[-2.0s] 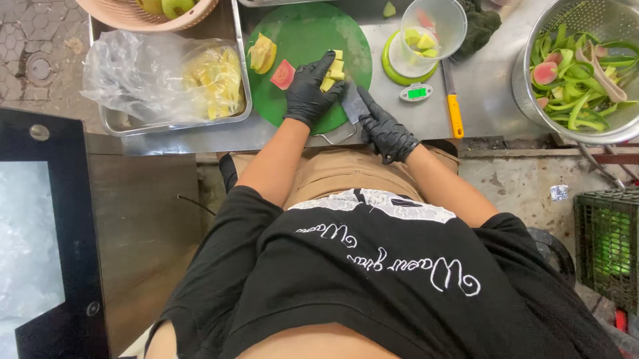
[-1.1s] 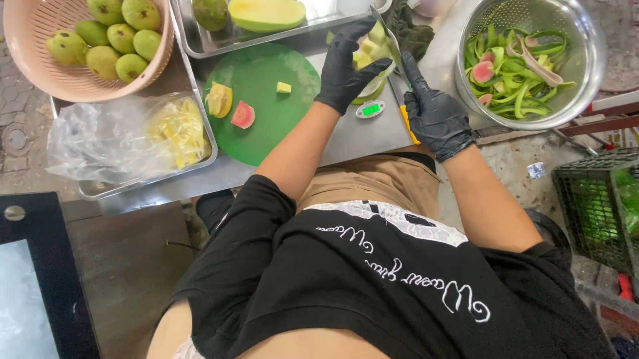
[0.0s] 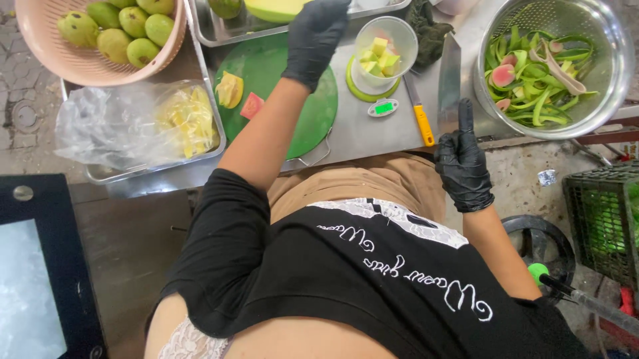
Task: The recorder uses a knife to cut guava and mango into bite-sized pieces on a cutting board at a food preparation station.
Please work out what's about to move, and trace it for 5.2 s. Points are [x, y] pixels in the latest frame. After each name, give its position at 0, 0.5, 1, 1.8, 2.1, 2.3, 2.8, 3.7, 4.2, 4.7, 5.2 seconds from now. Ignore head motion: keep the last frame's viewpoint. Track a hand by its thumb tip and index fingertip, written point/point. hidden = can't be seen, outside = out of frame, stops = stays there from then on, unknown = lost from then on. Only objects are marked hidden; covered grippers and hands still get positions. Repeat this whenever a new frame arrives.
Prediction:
large kitchen knife: [450, 80] [439, 87] [440, 89] [472, 147] [430, 120] [363, 115] [293, 121] [288, 142] [277, 152] [272, 143] [267, 129]
peeled green mango: [274, 8] [274, 8] [274, 8] outside outside [243, 36] [239, 66] [247, 110] [229, 122] [221, 149] [197, 170]
left hand: [345, 24]/[344, 14] [291, 72]/[299, 63] unknown
right hand: [442, 144]/[465, 104] [432, 151]/[457, 108] [434, 152]/[460, 111] [454, 200]/[487, 165] [432, 171]/[440, 136] [384, 159]/[373, 126] [357, 161]/[330, 133] [322, 161]/[301, 131] [320, 173]/[302, 144] [318, 170]/[305, 143] [317, 160]/[312, 137]

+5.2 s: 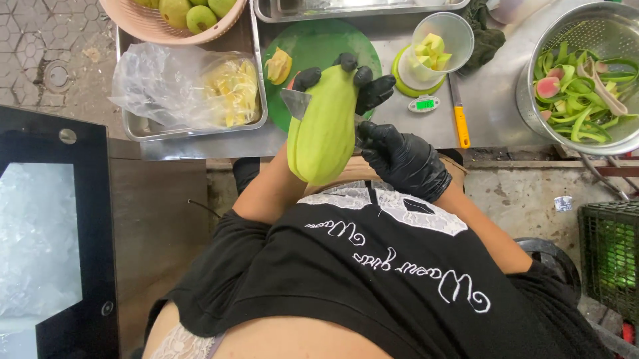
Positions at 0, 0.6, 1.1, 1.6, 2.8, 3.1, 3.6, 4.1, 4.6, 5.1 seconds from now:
large kitchen knife: [324, 113] [362, 118] [351, 96] [362, 100] [416, 111] [403, 102] [364, 87] [338, 72] [334, 55] [355, 78]
peeled green mango: hidden [349, 101] [325, 77] [332, 57] outside outside stops
long pale mango slice: hidden hidden hidden [348, 55] [357, 43] [347, 59] [328, 33] [329, 62] [329, 107] [311, 36]
left hand: [318, 68]/[350, 66] [310, 86]/[328, 62] [361, 91]/[329, 59] [339, 35]/[315, 25] [338, 28]/outside [333, 68]/[343, 41] [316, 16]/[318, 9] [319, 52]/[322, 51] [331, 93]/[342, 98] [284, 11]/[306, 5]
right hand: [367, 150]/[368, 127] [370, 122]/[366, 117] [365, 114]/[361, 115] [375, 113]/[371, 119] [434, 143]/[428, 151] [422, 140]/[414, 130] [391, 135]/[384, 108] [367, 113]/[361, 89] [355, 81]/[351, 74] [380, 117]/[371, 85]

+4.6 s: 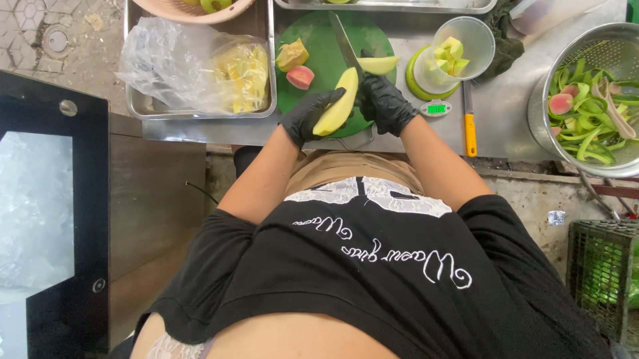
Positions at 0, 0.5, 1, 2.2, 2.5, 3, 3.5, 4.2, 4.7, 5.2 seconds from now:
large kitchen knife: [345, 48] [368, 76] [370, 78] [366, 47] [396, 72] [391, 106] [373, 104] [359, 107] [352, 113] [341, 116]
long pale mango slice: [336, 103] [325, 27] [358, 39] [347, 81] [343, 24] [333, 47] stops
pale mango strip: hidden hidden hidden hidden hidden [355, 96] [351, 103] [343, 106] [343, 109] [340, 102]
left hand: [339, 88]/[350, 93] outside [341, 7]/[361, 3] [349, 101]/[349, 83] [337, 59]/[329, 26] [343, 111]/[351, 85] [335, 122]/[339, 98] [335, 123]/[328, 102] [334, 125]/[322, 113] [326, 128]/[311, 118]
right hand: [365, 77]/[362, 70] [391, 119]/[384, 85] [379, 118]/[384, 79] [385, 98]/[392, 58] [406, 117]/[424, 79] [406, 144]/[405, 120] [397, 135]/[386, 103] [387, 142]/[373, 108] [378, 142]/[364, 110] [369, 141]/[353, 112]

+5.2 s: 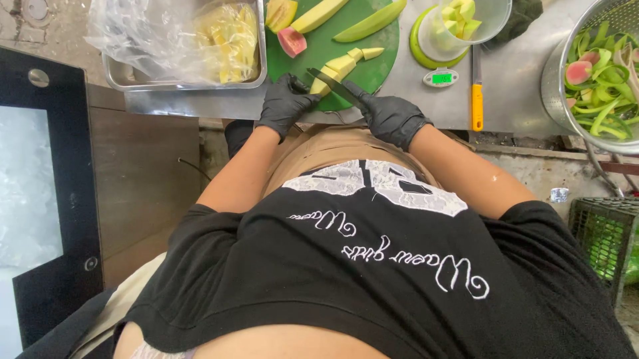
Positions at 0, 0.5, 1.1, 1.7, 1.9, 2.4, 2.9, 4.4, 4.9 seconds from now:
large kitchen knife: [334, 87] [335, 96] [366, 99] [478, 62] [491, 86] [413, 99] [381, 77] [534, 70] [385, 49]
green mango wedge: [370, 23] [370, 23] [370, 23] [370, 23] [370, 23] [370, 23] [370, 23] [381, 11] [360, 46]
pale mango strip: [334, 72] [334, 74] [356, 55] [491, 23] hidden hidden hidden hidden hidden
left hand: [319, 100]/[303, 90] [320, 98]/[298, 93] [358, 69]/[354, 42] [493, 15]/outside [516, 3]/outside [340, 87]/[337, 49] [358, 63]/[367, 27] [362, 27]/outside [340, 66]/[347, 40]
right hand: [365, 114]/[348, 82] [366, 119]/[348, 87] [385, 115]/[377, 87] [474, 107]/[484, 64] [496, 135]/[504, 95] [430, 131]/[425, 101] [398, 103]/[394, 72] [535, 110]/[550, 72] [405, 83]/[403, 46]

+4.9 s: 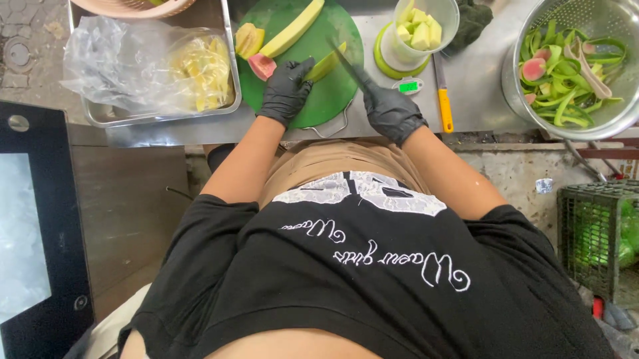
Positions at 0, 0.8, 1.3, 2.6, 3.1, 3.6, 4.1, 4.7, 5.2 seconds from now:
large kitchen knife: [346, 65] [369, 58] [376, 56] [417, 67] [354, 92] [324, 86] [311, 74] [326, 94] [317, 89]
green mango wedge: [324, 64] [306, 67] hidden [330, 28] stops
pink guava piece: [262, 66] [262, 66] [262, 66] hidden [282, 62] [311, 79] [313, 77] [309, 83] [303, 90]
left hand: [309, 84]/[312, 60] [310, 73]/[310, 34] [355, 33]/[369, 5] [295, 40]/[287, 28] [288, 72]/[272, 46] [305, 80]/[292, 62] [308, 82]/[295, 69] [305, 92]/[296, 91] [307, 97]/[295, 86]
right hand: [370, 94]/[363, 60] [373, 91]/[378, 53] [378, 86]/[388, 46] [424, 121]/[434, 75] [377, 129]/[369, 91] [351, 117]/[337, 84] [340, 109]/[326, 78] [355, 124]/[338, 90] [346, 114]/[333, 83]

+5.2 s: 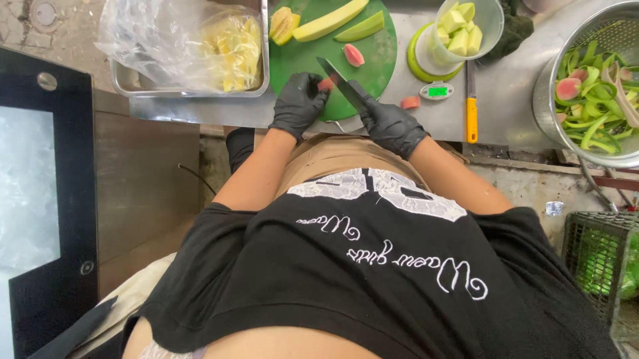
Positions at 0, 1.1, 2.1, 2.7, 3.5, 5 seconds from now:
large kitchen knife: [341, 85] [528, 18] [389, 77] [408, 66] [467, 99] [429, 80]
small pink guava wedge: [353, 55] [353, 55] [365, 64] [370, 60] [390, 55] hidden
left hand: [329, 91]/[319, 78] [478, 18]/outside [365, 76]/[357, 45] [367, 67]/[376, 41] [380, 54]/[396, 52] [197, 69]/[183, 44]
right hand: [368, 113]/[358, 80] [486, 36]/outside [406, 112]/[407, 73] [417, 110]/[418, 73] [459, 151]/[475, 120] [437, 135]/[449, 96]

